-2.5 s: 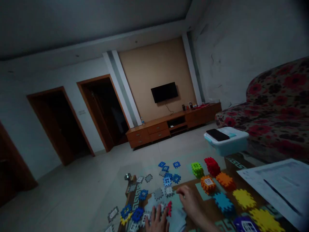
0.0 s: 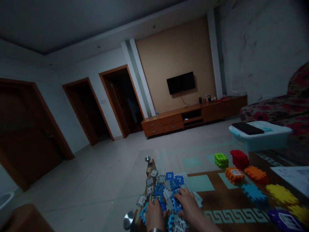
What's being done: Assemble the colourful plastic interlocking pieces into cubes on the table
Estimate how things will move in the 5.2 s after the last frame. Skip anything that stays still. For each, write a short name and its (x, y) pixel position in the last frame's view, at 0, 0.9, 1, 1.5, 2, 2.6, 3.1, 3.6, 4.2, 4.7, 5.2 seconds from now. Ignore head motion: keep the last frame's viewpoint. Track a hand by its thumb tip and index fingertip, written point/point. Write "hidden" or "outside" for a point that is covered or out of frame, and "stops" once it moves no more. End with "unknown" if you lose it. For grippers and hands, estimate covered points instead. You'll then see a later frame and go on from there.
dark blue square tile: hidden (197, 223) (199, 228) outside (215, 231) outside stops
dark blue square tile: (177, 205) (212, 218) (213, 218) (214, 221) (212, 223) hidden hidden hidden hidden hidden hidden
blue window tile: hidden (187, 198) (187, 198) (187, 198) (187, 198) (192, 202) (208, 201) (208, 201) (208, 201) hidden hidden
blue window tile: hidden hidden hidden hidden hidden hidden (183, 191) (183, 194) (183, 197) (188, 195) (207, 197)
blue window tile: hidden (160, 192) (160, 192) (160, 192) (160, 192) (160, 192) (160, 192) (160, 192) (160, 191) (169, 189) (191, 190)
left hand: (162, 212)/(157, 199) (194, 216)/(196, 218) (200, 226)/(197, 218) outside/(203, 218) outside/(214, 223) (177, 207)/(176, 192) (185, 200)/(182, 187) (185, 190)/(186, 185) (161, 198)/(158, 188) (170, 194)/(168, 182) (193, 200)/(189, 183)
right hand: (181, 216)/(173, 199) (211, 205)/(206, 203) (214, 203)/(208, 202) (221, 219)/(211, 212) (210, 209)/(203, 209) (197, 209)/(188, 195) (210, 193)/(203, 183) (200, 187)/(193, 186) (185, 204)/(183, 195) (188, 190)/(187, 192) (204, 186)/(204, 190)

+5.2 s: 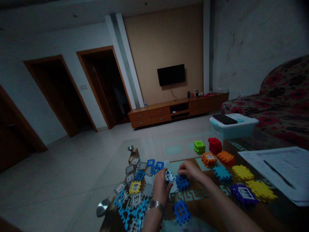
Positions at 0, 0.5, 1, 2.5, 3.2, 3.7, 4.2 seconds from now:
blue window tile: (169, 177) (183, 182) (183, 184) hidden hidden hidden hidden
blue window tile: (140, 175) (140, 175) hidden (179, 177) hidden hidden hidden
left hand: (169, 185)/(167, 170) (183, 186)/(180, 174) unknown

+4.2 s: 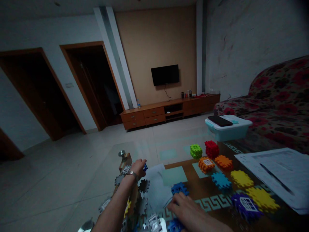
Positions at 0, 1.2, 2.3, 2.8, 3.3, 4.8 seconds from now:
dark blue square tile: (180, 228) (180, 228) (180, 228) hidden hidden (180, 205)
blue window tile: hidden hidden (159, 205) outside hidden hidden
stack of blue tiles: (180, 189) (179, 161) (181, 157) stops

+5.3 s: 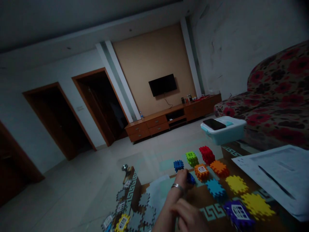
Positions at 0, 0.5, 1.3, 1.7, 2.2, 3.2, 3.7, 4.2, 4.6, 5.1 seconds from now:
dark blue square tile: (183, 198) (188, 182) stops
plain grey tile: hidden hidden (160, 215) (165, 207) (178, 204) (171, 219) (172, 218) (195, 200) (195, 199) (196, 196)
plain grey tile: (144, 199) (144, 199) (144, 199) (148, 200) (170, 220) hidden hidden hidden hidden hidden
plain grey tile: (120, 197) (120, 197) (120, 197) (120, 197) (120, 197) hidden hidden (166, 210) (179, 216) (189, 197)
right hand: (178, 224)/(166, 218) (160, 230)/(151, 215) (162, 206)/(157, 205) (166, 198)/(161, 196) (175, 194)/(171, 193) (179, 231)/(163, 209) (181, 231)/(166, 212) (204, 210)/(187, 193) (201, 192)/(191, 185) (204, 186)/(195, 171)

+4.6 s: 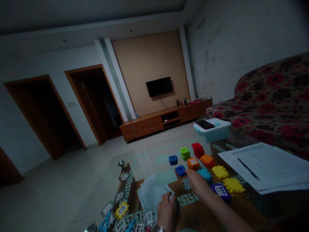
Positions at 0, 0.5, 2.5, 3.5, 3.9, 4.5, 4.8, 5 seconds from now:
plain grey tile: (173, 198) (182, 182) (185, 186) stops
grey tile with white window: hidden hidden (147, 221) (166, 194) (165, 220) (156, 220) (159, 229) hidden
grey tile with white window: hidden hidden outside outside outside outside (135, 227) (157, 221)
left hand: (175, 217)/(176, 198) (184, 190)/(182, 178) outside/(142, 215) (165, 228)/(169, 209) outside outside outside/(139, 211) outside/(160, 211)
right hand: (192, 179)/(184, 174) (195, 174)/(187, 163) (151, 231)/(143, 219) (167, 199)/(163, 186) (173, 231)/(158, 218) outside/(151, 215) (169, 230)/(154, 210) (172, 218)/(159, 201)

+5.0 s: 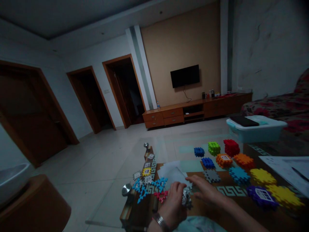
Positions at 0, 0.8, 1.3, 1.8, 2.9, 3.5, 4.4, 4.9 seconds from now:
grey tile with white window: (148, 179) (144, 180) (145, 179) (178, 196) (177, 197) hidden hidden hidden
grey tile with white window: (137, 175) (137, 175) (137, 175) (137, 175) (137, 175) (137, 175) (141, 179) (153, 180)
grey tile with white window: (151, 156) (151, 156) (151, 156) (151, 156) (151, 156) (151, 156) (155, 159) (180, 173)
left hand: (180, 214)/(187, 189) (135, 189)/(138, 182) unknown
right hand: (198, 198)/(184, 181) (150, 186)/(148, 178) (149, 181)/(148, 178) (183, 190)/(177, 187) (184, 215)/(172, 189) (184, 179)/(181, 174) (154, 162)/(153, 162) (183, 181)/(176, 175)

